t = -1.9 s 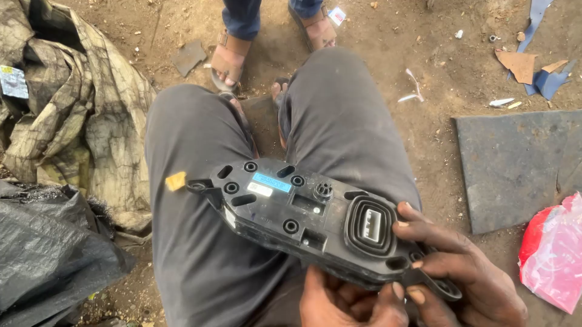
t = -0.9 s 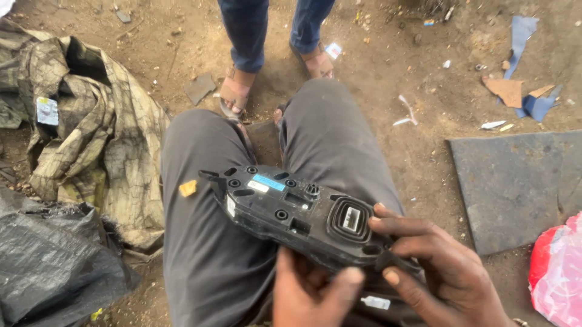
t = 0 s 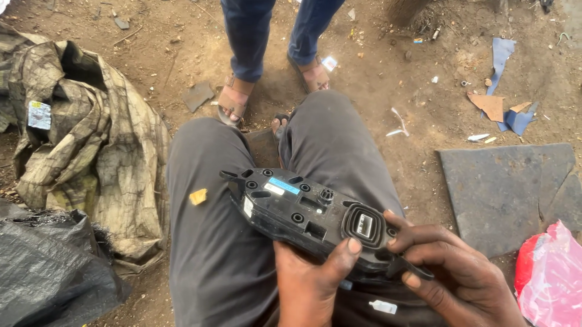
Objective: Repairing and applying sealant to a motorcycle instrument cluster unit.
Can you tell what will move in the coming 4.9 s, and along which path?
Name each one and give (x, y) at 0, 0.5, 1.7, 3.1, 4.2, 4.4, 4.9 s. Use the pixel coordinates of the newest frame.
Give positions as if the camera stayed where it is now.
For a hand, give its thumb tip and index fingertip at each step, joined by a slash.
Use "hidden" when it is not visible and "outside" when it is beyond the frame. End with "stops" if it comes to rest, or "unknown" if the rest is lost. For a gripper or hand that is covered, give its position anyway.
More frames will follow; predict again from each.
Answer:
black motorcycle instrument cluster: (316, 223) (317, 217) (328, 215) (358, 221) (416, 236) (420, 238) (403, 243)
small white glue tube: (384, 307) (384, 307) (384, 307) (385, 320) (440, 273) (441, 269) (430, 262)
left hand: (355, 242)/(317, 205) (339, 251)/(314, 206) (345, 311)/(337, 268) (423, 223)/(405, 209) (440, 244)/(428, 234) (445, 247)/(429, 232) (434, 246)/(425, 235)
right hand: (406, 278)/(401, 271) (381, 293)/(390, 273) (389, 304)/(381, 262) outside/(392, 318) (435, 285)/(448, 269) (438, 280)/(451, 264) (431, 274)/(442, 258)

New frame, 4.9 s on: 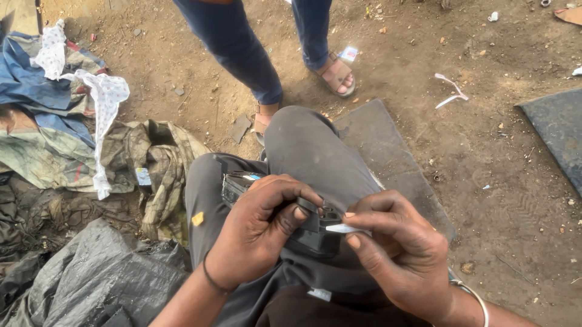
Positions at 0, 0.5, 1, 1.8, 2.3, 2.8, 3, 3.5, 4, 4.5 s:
black motorcycle instrument cluster: (284, 214) (264, 211) (231, 223) (221, 224) (224, 227) (225, 225) (226, 225) stops
small white glue tube: (346, 229) (358, 226) (350, 238) (328, 253) (321, 252) (324, 243) (321, 246) (328, 239) (340, 236) (341, 231)
left hand: (312, 211)/(315, 204) (307, 191)/(316, 181) (252, 220)/(242, 200) (260, 237)/(241, 222) (258, 234)/(233, 223) (257, 232)/(237, 221) (256, 231)/(236, 220) (257, 232)/(236, 219) (257, 226)/(232, 211) (260, 221)/(236, 203)
right hand: (354, 241)/(350, 222) (363, 236)/(355, 219) (357, 246)/(342, 233) (331, 259)/(316, 245) (324, 252)/(307, 243) (328, 247)/(311, 239) (325, 248)/(308, 240) (337, 240)/(314, 233) (347, 238)/(327, 230) (348, 233)/(330, 225)

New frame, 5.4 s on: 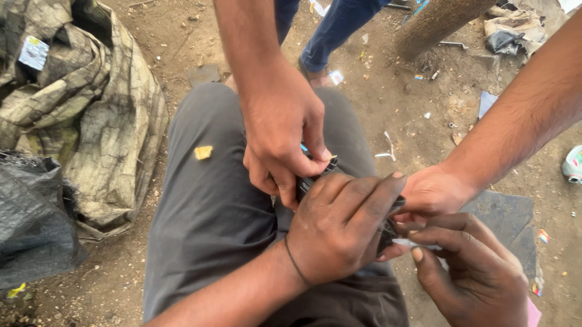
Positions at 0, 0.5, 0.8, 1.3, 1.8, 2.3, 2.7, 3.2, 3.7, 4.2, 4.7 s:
black motorcycle instrument cluster: (332, 189) (317, 186) (314, 185) (312, 183) (311, 182) (313, 182) (312, 176) (317, 166) stops
small white glue tube: (415, 243) (416, 233) (418, 232) (417, 229) (412, 227) (418, 228) (407, 224) (417, 218) (418, 219) (418, 214) (416, 210)
left hand: (403, 229)/(398, 172) (399, 237)/(403, 161) (397, 236)/(402, 161) (399, 232)/(404, 158) (399, 228)/(403, 157) (384, 201)/(392, 138) (386, 191)/(388, 126) (399, 181)/(400, 113) (401, 178)/(404, 110) (400, 167)/(401, 103) (399, 162)/(402, 101)
right hand: (420, 249)/(417, 232) (420, 239)/(413, 221) (420, 236)/(417, 223) (416, 234)/(415, 220) (414, 233)/(410, 217) (422, 231)/(425, 215) (408, 226)/(406, 212) (413, 215)/(417, 208) (420, 221)/(422, 212) (418, 212)/(423, 208) (413, 205)/(418, 199)

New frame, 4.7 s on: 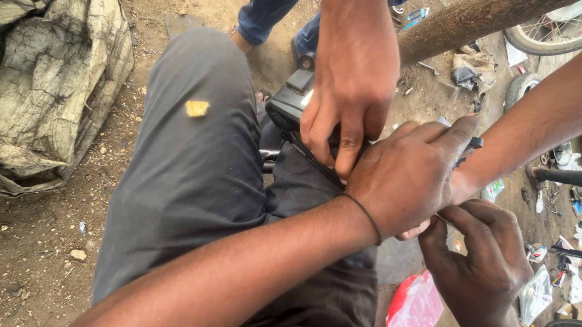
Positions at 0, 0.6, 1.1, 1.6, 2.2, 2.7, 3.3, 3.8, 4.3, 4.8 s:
black motorcycle instrument cluster: (353, 156) (350, 158) (354, 168) (356, 166) (361, 163) (364, 165) (364, 164) (369, 165) (372, 165) (384, 182)
small white glue tube: (441, 218) (443, 218) (454, 214) (465, 213) (472, 213) (475, 214) (477, 215) (480, 218) (451, 259) (331, 306)
left hand: (445, 169)/(468, 110) (446, 174)/(471, 109) (445, 164)/(474, 111) (442, 170)/(449, 153) (447, 166)/(460, 149) (457, 163)/(463, 150) (458, 164)/(479, 121) (461, 167)/(480, 123) (471, 168)/(477, 151) (425, 204)/(442, 192)
right hand: (437, 213)/(448, 208) (434, 211)/(444, 207) (437, 210)/(447, 201) (433, 211)/(446, 201) (433, 211)/(448, 202) (433, 214)/(448, 202) (435, 216)/(448, 205) (438, 219)/(450, 207) (441, 275)/(448, 261) (327, 311)/(332, 301)

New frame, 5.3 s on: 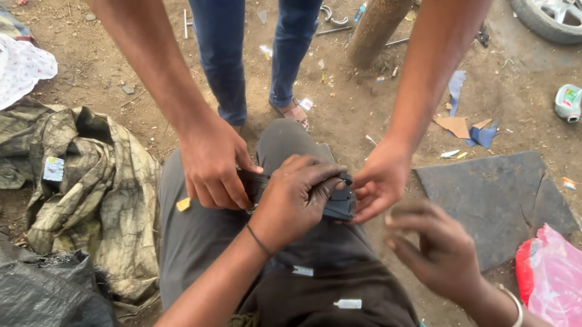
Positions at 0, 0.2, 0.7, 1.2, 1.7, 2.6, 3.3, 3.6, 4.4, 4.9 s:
black motorcycle instrument cluster: (286, 193) (285, 194) (290, 195) (291, 196) (298, 196) (293, 197) (295, 200) (291, 197) (300, 206) (301, 202)
left hand: (339, 184)/(342, 168) (340, 181)/(343, 165) (339, 182)/(343, 166) (340, 199)/(340, 160) (324, 225)/(325, 196) (327, 231)/(329, 194) (325, 230)/(325, 200) (315, 219)/(322, 196) (319, 228)/(334, 210) (322, 226)/(333, 205)
right hand: (389, 240)/(392, 222) (365, 216)/(369, 186) (344, 214)/(351, 178) (350, 190)/(345, 173) (354, 191)/(350, 172) (347, 195)/(339, 177) (349, 198)/(351, 184) (342, 196)/(345, 189) (345, 210)/(349, 191) (343, 206)/(347, 190)

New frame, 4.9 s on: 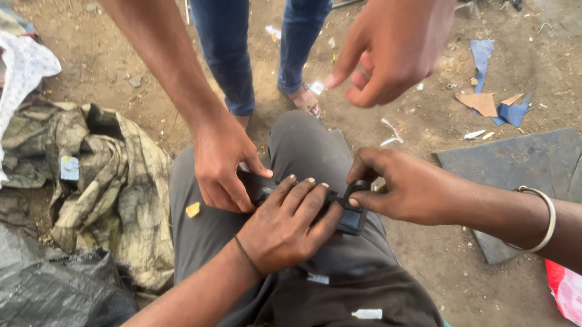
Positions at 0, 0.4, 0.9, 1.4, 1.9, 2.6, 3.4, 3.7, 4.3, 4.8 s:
black motorcycle instrument cluster: (302, 200) (306, 200) (308, 201) (308, 200) (304, 200) (308, 198) (305, 201) (308, 206) (318, 212) (313, 210)
left hand: (326, 225)/(336, 202) (336, 224)/(340, 199) (347, 236)/(333, 191) (345, 235)/(331, 187) (323, 193)/(322, 191) (334, 195)/(326, 193) (354, 221)/(329, 191) (355, 217)/(333, 199) (350, 219)/(345, 209) (353, 219)/(345, 212)
right hand: (348, 203)/(352, 184) (348, 207)/(348, 196) (348, 198)/(358, 195) (362, 196)/(367, 190) (352, 198)/(354, 185) (350, 198)/(351, 187) (353, 198)/(358, 194) (355, 206)/(354, 201) (378, 220)/(358, 205) (369, 215)/(358, 212)

